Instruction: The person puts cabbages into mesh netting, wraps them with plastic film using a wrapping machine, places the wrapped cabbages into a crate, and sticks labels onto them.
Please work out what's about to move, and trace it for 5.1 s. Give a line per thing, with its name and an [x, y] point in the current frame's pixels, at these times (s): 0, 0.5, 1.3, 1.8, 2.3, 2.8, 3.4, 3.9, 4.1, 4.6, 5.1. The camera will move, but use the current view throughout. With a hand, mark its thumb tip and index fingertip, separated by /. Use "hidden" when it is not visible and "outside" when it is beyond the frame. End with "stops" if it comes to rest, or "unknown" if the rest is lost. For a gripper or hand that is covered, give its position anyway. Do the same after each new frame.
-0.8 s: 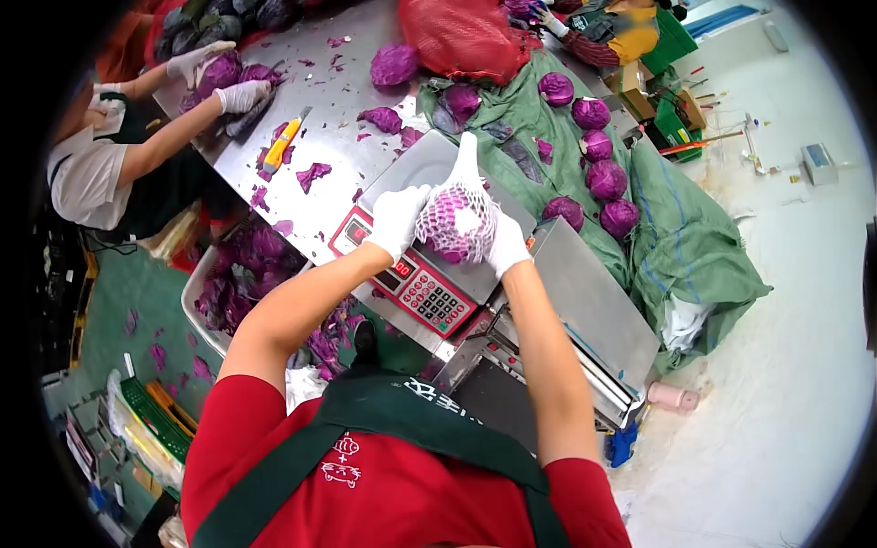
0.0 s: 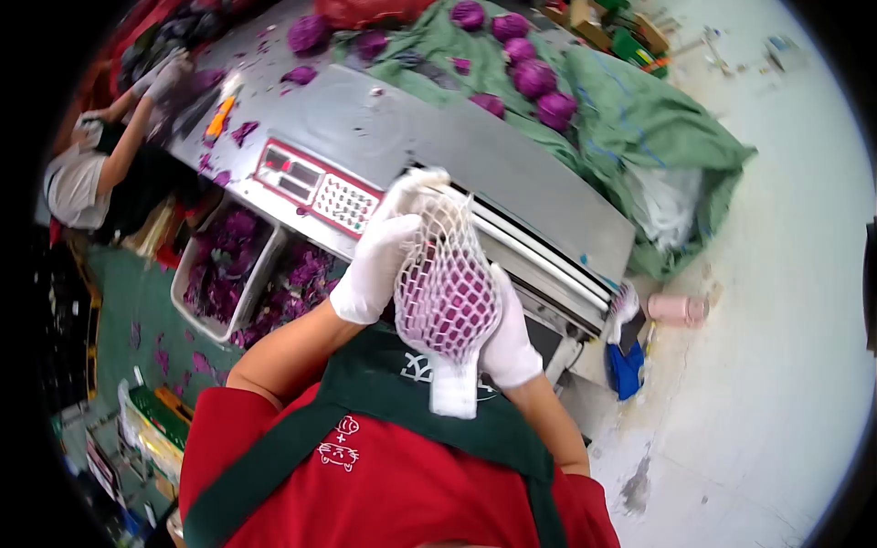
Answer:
purple cabbage in white mesh net: [448, 301] [578, 203] [568, 207] [568, 207] [552, 288] [499, 336] [459, 368] [455, 426] [413, 441] [488, 497] [460, 498]
sheet of clear plastic film: hidden hidden [522, 267] [593, 199] [535, 283] [492, 317] [449, 371] [454, 416] [408, 434] [481, 491] [457, 495]
left hand: [408, 216]/[431, 180] [586, 185]/[584, 156] [466, 213]/[484, 214] [539, 194]/[576, 135] [565, 237]/[545, 277] [459, 338]/[456, 317] [420, 353]/[421, 360] [499, 380]/[506, 373] [492, 423]/[496, 417] [499, 437]/[497, 438] [487, 477]/[483, 475]
right hand: [500, 262]/[456, 252] [623, 184]/[600, 169] [595, 300]/[592, 291] [653, 230]/[653, 214] [579, 317]/[559, 278] [547, 361]/[528, 359] [494, 386]/[485, 388] [477, 383]/[463, 357] [457, 407]/[443, 372] [514, 519]/[511, 499] [482, 508]/[483, 503]

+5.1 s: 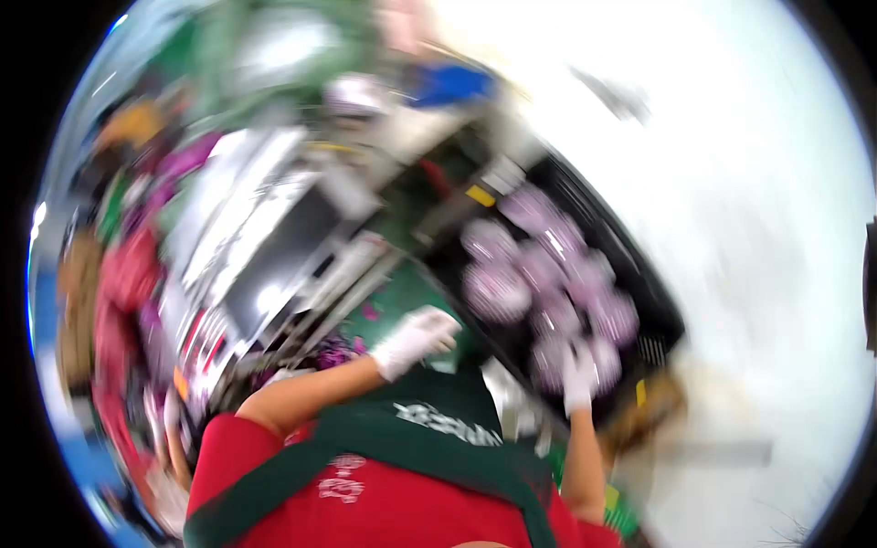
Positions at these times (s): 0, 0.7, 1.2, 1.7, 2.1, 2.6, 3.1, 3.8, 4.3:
strip of green and white labels: [510, 478] [510, 478] [510, 478] [510, 478] [518, 501] [535, 530] outside [446, 458] [410, 443]
left hand: [450, 326]/[455, 327] [316, 389]/[325, 388] [341, 330]/[357, 326] [405, 363]/[420, 366] [427, 366]/[438, 368] [437, 425]/[464, 409] [407, 482]/[409, 475] [422, 442]/[422, 432] [373, 408]/[367, 405]
right hand: [563, 349]/[568, 341] [340, 289]/[346, 287] [550, 317]/[544, 318] [508, 515]/[505, 506] [513, 520]/[518, 521] outside outside [450, 484]/[463, 481] [386, 446]/[396, 419]

